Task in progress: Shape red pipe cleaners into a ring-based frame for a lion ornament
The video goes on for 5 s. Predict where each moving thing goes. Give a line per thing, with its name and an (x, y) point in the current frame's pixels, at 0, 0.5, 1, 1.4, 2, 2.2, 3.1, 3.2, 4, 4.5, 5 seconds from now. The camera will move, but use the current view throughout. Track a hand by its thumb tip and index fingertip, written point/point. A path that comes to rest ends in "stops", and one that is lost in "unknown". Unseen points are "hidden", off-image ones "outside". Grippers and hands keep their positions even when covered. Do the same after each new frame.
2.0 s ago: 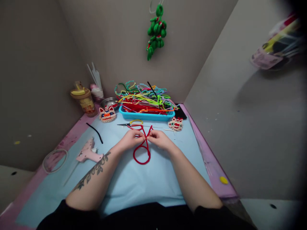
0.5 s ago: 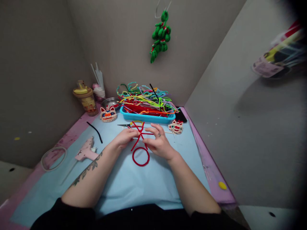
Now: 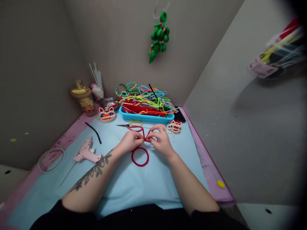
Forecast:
red pipe cleaner star frame: (144, 139) (149, 148) (147, 141) (145, 138) (145, 137) (145, 136) (145, 137) (145, 135) (144, 134) (146, 133) (145, 140)
left hand: (143, 141)/(143, 144) (146, 149)/(147, 152) (146, 142)/(143, 144) (145, 139)/(142, 141) (146, 138)/(143, 140) (146, 138)/(144, 140) (147, 136)/(142, 136) (146, 135)/(142, 135) (144, 133)/(142, 135) (145, 135)/(143, 134) (147, 141)/(143, 135)
right hand: (148, 137)/(147, 139) (149, 139)/(150, 140) (164, 123)/(156, 124) (145, 138)/(146, 134) (145, 137)/(147, 136) (146, 136)/(147, 137) (145, 136)/(147, 138) (146, 135)/(147, 137) (146, 135)/(145, 139) (147, 131)/(145, 134) (145, 136)/(146, 139)

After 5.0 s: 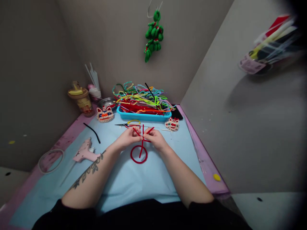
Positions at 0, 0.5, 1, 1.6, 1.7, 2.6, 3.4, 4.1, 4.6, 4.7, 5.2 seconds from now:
red pipe cleaner star frame: (143, 138) (139, 131) (136, 127) (142, 132) (143, 133) (144, 134) (151, 128) (152, 128) (148, 132) stops
left hand: (144, 139)/(140, 134) (140, 131)/(139, 131) (137, 126)/(134, 122) (144, 133)/(137, 130) (144, 133)/(138, 131) (137, 129)/(134, 131) (142, 136)/(140, 138) (141, 136)/(141, 137) (139, 129)/(137, 132) stops
right hand: (143, 135)/(144, 137) (146, 133)/(146, 135) (145, 135)/(148, 137) (142, 134)/(143, 135) (141, 135)/(143, 135) (144, 133)/(146, 136) (151, 128)/(153, 131) (152, 128)/(154, 132) (147, 132)/(149, 136) stops

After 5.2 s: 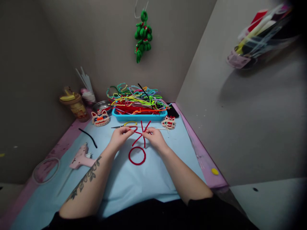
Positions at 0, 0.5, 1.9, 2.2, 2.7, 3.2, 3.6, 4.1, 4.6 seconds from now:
red pipe cleaner star frame: (143, 134) (144, 132) (135, 130) (135, 130) (132, 129) (137, 133) (133, 130) (131, 129) (126, 127)
left hand: (134, 131)/(133, 134) (137, 132)/(137, 133) (137, 131)/(135, 130) (136, 130)/(136, 132) (134, 129)/(133, 131) (139, 134)/(138, 136) (135, 131)/(135, 131) (132, 128)/(132, 130) (128, 125)/(128, 128)
right hand: (143, 133)/(145, 136) (144, 131)/(146, 134) (145, 132)/(147, 133) (144, 133)/(146, 135) (142, 135)/(143, 137) (150, 127)/(150, 129) (150, 125)/(147, 124) (144, 131)/(145, 135) (133, 141)/(135, 143)

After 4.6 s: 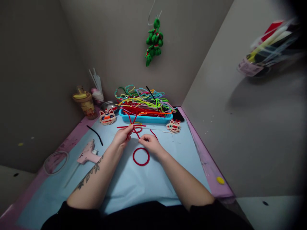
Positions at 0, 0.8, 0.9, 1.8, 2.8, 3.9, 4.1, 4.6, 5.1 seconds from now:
red pipe cleaner star frame: (133, 127) (142, 139) (144, 143) (147, 135) (152, 130) (148, 132) (148, 131) (141, 129) (141, 130)
left hand: (135, 125)/(134, 128) (143, 140)/(142, 142) (144, 144)/(144, 146) (134, 124)/(135, 125) (142, 134)/(140, 130) (143, 130)/(141, 130) (143, 130)/(142, 129) (142, 131)/(142, 130) (142, 131)/(139, 134)
right hand: (139, 141)/(141, 143) (156, 125)/(155, 131) (152, 130)/(151, 133) (147, 137)/(148, 137) (151, 131)/(152, 132) (147, 131)/(148, 133) (147, 131)/(148, 133) (146, 135)/(147, 133) (145, 137)/(147, 134)

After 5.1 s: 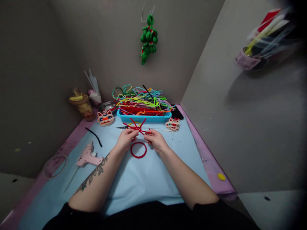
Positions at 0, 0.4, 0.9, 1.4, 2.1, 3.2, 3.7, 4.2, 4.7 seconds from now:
red pipe cleaner star frame: (139, 130) (139, 130) (141, 132) (143, 133) (149, 131) (147, 131) (138, 131) (136, 131) (135, 131)
left hand: (140, 131)/(137, 134) (140, 130)/(138, 134) (141, 132)/(139, 137) (144, 134)/(142, 138) (139, 133)/(137, 136) (141, 135)/(141, 131) (139, 132)/(138, 134) (138, 131)/(135, 135) (137, 131)/(134, 135)
right hand: (144, 137)/(145, 134) (147, 132)/(147, 133) (150, 131)/(149, 133) (143, 135)/(144, 135) (147, 132)/(150, 133) (146, 132)/(148, 133) (145, 136)/(145, 135) (148, 131)/(147, 134) (146, 134)/(146, 137)

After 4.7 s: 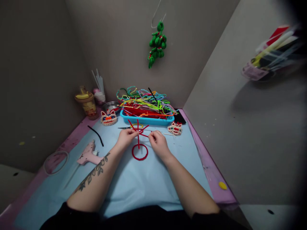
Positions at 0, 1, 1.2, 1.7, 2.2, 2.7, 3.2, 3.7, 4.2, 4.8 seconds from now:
red pipe cleaner star frame: (138, 133) (147, 130) (142, 133) (140, 134) (138, 130) (138, 131) (137, 133) (145, 147) (145, 147) (146, 144)
left hand: (140, 132)/(137, 136) (141, 130)/(141, 130) (144, 134)/(143, 135) (142, 134)/(142, 134) (139, 129)/(139, 132) (139, 130)/(139, 132) (139, 132)/(138, 134) (146, 149)/(144, 151) (146, 148)/(144, 151) (147, 144)/(144, 147)
right hand: (149, 136)/(148, 139) (154, 131)/(154, 134) (148, 134)/(149, 138) (149, 134)/(151, 137) (142, 141)/(142, 143) (141, 144)/(144, 147) (148, 138)/(148, 137) (154, 132)/(155, 135) (152, 134)/(153, 135) (158, 130)/(153, 127)

